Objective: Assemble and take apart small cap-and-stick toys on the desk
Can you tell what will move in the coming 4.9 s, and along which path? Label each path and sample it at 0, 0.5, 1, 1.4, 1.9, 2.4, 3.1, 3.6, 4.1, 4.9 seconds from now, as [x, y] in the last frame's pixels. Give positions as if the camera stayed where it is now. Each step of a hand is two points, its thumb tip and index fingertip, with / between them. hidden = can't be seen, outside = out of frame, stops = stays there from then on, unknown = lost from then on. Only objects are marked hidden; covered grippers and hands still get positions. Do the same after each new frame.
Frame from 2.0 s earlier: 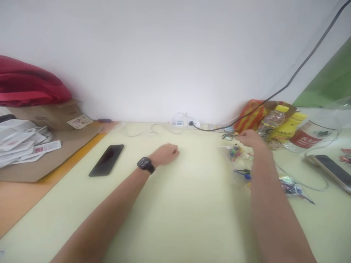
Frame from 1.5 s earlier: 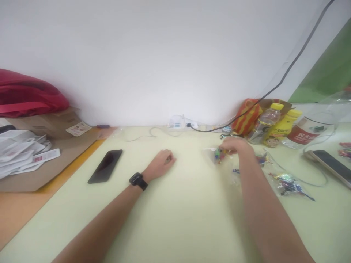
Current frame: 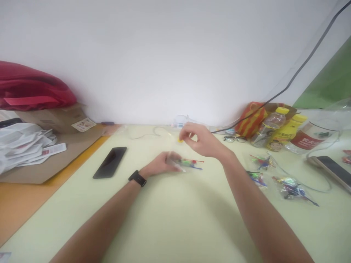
clear plastic toy bag: [177, 145] [181, 132] [225, 123] hidden hidden hidden hidden hidden hidden hidden
yellow toy stick: hidden [182, 156] [182, 156] [182, 156] [171, 152] [165, 142] [174, 148] stops
green toy stick: hidden [186, 161] [186, 161] [186, 161] [186, 161] [186, 161] [185, 162] [169, 143] [169, 145] hidden
yellow toy cap: hidden hidden [181, 155] [181, 155] [171, 152] [164, 143] hidden hidden hidden hidden
green toy cap: hidden [186, 161] [186, 161] [186, 161] [186, 161] [186, 161] [185, 162] [169, 143] [168, 146] [166, 150]
left hand: [180, 170]/[182, 160] [180, 164]/[175, 160] [178, 157]/[174, 153] [174, 155]/[174, 154] [166, 146]/[166, 143] [165, 146]/[166, 143] [160, 147]/[160, 145] [169, 147]/[169, 142] [170, 150]/[169, 145] [166, 153]/[167, 149]
right hand: [188, 138]/[183, 142] [194, 126]/[189, 127] [229, 122]/[237, 116] [186, 149]/[183, 147] [173, 154]/[171, 155] [164, 145]/[166, 146] [190, 163]/[187, 159] [170, 144]/[171, 147] [169, 148]/[169, 147] [195, 157]/[196, 152]

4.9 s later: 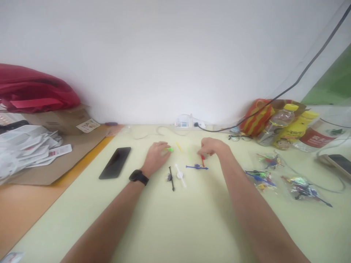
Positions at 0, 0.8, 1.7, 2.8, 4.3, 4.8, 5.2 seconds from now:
red toy stick: [202, 158] [174, 144] [186, 151] stops
white toy stick: [180, 175] [180, 175] [180, 175] [175, 147] [179, 149] stops
blue toy stick: [197, 167] [197, 167] [197, 167] [197, 167] [195, 164] [192, 152] [187, 142]
red toy cap: [202, 157] [173, 144] [161, 151] hidden hidden hidden hidden
white toy cap: [180, 175] [180, 175] [180, 175] [174, 147] [173, 158] [171, 155] [170, 153]
blue toy cap: [197, 167] [197, 167] [197, 167] [197, 167] hidden [190, 151] [187, 142]
left hand: [170, 152]/[172, 149] [175, 146]/[175, 143] [170, 150]/[166, 152] [172, 146]/[172, 142] [174, 156]/[174, 156] [172, 155]/[174, 150] [166, 151]/[168, 145]
right hand: [200, 156]/[201, 151] [173, 141]/[174, 143] [182, 146]/[183, 143] [174, 148]/[176, 147] [197, 167]/[193, 166] [192, 158]/[191, 158] [189, 148]/[186, 145]

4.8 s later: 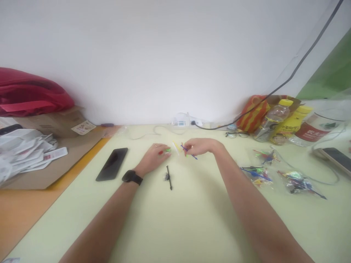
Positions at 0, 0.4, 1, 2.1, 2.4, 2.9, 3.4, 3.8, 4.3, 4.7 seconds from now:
blue toy stick: [189, 151] [184, 141] [177, 135] [181, 145] [181, 145] [181, 145] [181, 145] [181, 145] hidden hidden
black toy stick: [169, 178] [169, 178] [169, 178] [169, 177] [164, 170] [161, 153] [161, 154] [169, 149] [176, 144] [176, 152]
blue toy cap: [188, 150] [184, 141] hidden [161, 159] hidden hidden hidden hidden hidden hidden
black toy cap: [167, 177] [167, 177] [167, 177] [167, 176] [165, 168] [161, 154] [160, 154] [162, 158] [164, 162] [165, 161]
left hand: [170, 154]/[171, 149] [163, 150]/[165, 144] [163, 147]/[164, 142] [162, 162]/[162, 159] [160, 157]/[161, 155] [161, 153]/[160, 150] [160, 153]/[160, 153] [164, 158]/[163, 160] [168, 164]/[167, 164] [170, 164]/[168, 169]
right hand: [190, 157]/[188, 157] [186, 147]/[183, 144] [178, 138]/[176, 138] [175, 177]/[166, 173] [166, 178]/[164, 173] [161, 151]/[162, 153] [161, 154]/[159, 153] [163, 160]/[164, 160] [174, 148]/[175, 145] [175, 147]/[176, 146]

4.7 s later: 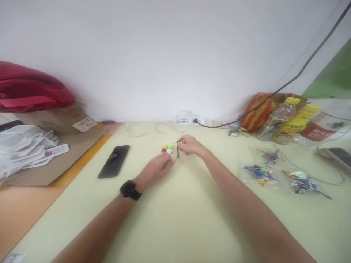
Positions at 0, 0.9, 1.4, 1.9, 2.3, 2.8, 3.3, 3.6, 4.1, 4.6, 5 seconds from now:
clear plastic toy bag: [261, 174] [261, 174] [261, 174] [261, 174] [261, 174] [245, 177] [228, 177] [232, 166] [249, 135] [231, 137] [231, 137]
green toy stick: hidden hidden [178, 159] [174, 152] stops
black toy stick: hidden hidden hidden hidden hidden hidden hidden [221, 167] [218, 169] [216, 170] [214, 171]
red toy stick: hidden hidden hidden hidden hidden hidden hidden [238, 161] [232, 173] stops
blue toy stick: hidden hidden hidden hidden hidden hidden [222, 176] [226, 174] [218, 185] stops
black toy cap: hidden hidden hidden hidden hidden hidden hidden [220, 165] [216, 168] [212, 172] [209, 174]
red toy cap: hidden hidden hidden hidden hidden hidden hidden [238, 160] [237, 169] stops
blue toy cap: hidden hidden hidden hidden hidden hidden [222, 176] [225, 174] [222, 178] [219, 182] [217, 185]
left hand: [173, 162]/[170, 167] [170, 160]/[170, 154] [167, 156]/[168, 152] [131, 154]/[120, 147] [128, 154]/[119, 149] [192, 169]/[193, 154] [229, 188]/[225, 168] [230, 188]/[218, 157] [225, 183]/[221, 166] [220, 176]/[222, 168] [214, 177]/[220, 171]
right hand: [178, 145]/[178, 143] [179, 149]/[178, 147] [173, 150]/[173, 149] [187, 145]/[186, 143] [245, 160]/[242, 159] [243, 179]/[240, 173] [240, 177]/[239, 182] [244, 159]/[243, 161] [265, 133]/[263, 133] [222, 168]/[220, 167] [228, 173]/[229, 175]

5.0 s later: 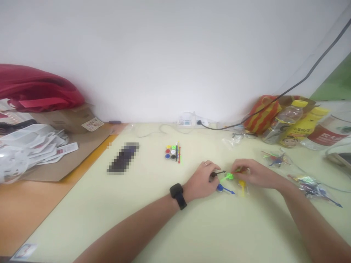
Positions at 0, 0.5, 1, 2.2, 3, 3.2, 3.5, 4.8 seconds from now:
black toy stick: [218, 173] [217, 167] [211, 133] [207, 152] stops
red toy stick: [236, 174] [236, 174] [236, 174] hidden [214, 134] [209, 134] [210, 144] [214, 152]
blue toy stick: [224, 189] [224, 189] [224, 189] [224, 189] [224, 189] [224, 189] [224, 189] [209, 141]
black toy cap: [213, 175] [213, 167] [209, 133] hidden hidden hidden hidden hidden
red toy cap: [241, 171] [241, 171] [241, 171] hidden [210, 130] hidden hidden hidden
blue toy cap: [220, 188] [220, 188] [220, 188] [220, 188] [220, 188] [220, 188] [220, 188] [207, 141]
left hand: [217, 179]/[223, 173] [221, 169]/[221, 164] [213, 138]/[209, 114] [196, 146]/[195, 145] [213, 135]/[210, 132] [209, 138]/[207, 136] [209, 143]/[208, 144] [205, 142]/[204, 141]
right hand: [232, 175]/[233, 177] [236, 160]/[231, 157] [210, 133]/[211, 135] unknown

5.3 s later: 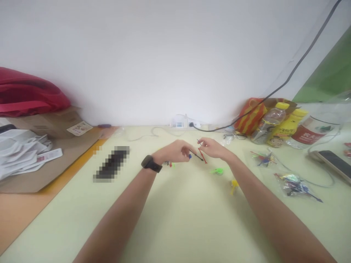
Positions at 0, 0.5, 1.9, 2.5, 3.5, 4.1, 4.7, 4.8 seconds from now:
blue toy stick: [200, 144] [205, 152] [205, 152] [205, 152] [205, 152] [205, 152] hidden hidden
green toy stick: [219, 172] [217, 169] [202, 154] [197, 156] stops
yellow cap-and-stick toy: [234, 185] [234, 185] [234, 185] [233, 185] [206, 145] [195, 140] [191, 139] [189, 141]
blue toy cap: [190, 156] [183, 158] hidden [178, 155] stops
green toy cap: [219, 172] [219, 171] [192, 162] [183, 156] stops
left hand: [188, 159]/[193, 157] [181, 162]/[185, 159] [194, 167]/[195, 163] [181, 158]/[182, 150] [185, 160]/[187, 152] [181, 160]/[184, 150] [194, 145]/[193, 143] [193, 147]/[190, 147]
right hand: [200, 149]/[198, 146] [223, 179]/[222, 170] [201, 151]/[199, 147] [245, 189]/[235, 184] [207, 150]/[207, 148] [199, 145]/[197, 142] [192, 144]/[191, 142] [192, 145]/[191, 143]

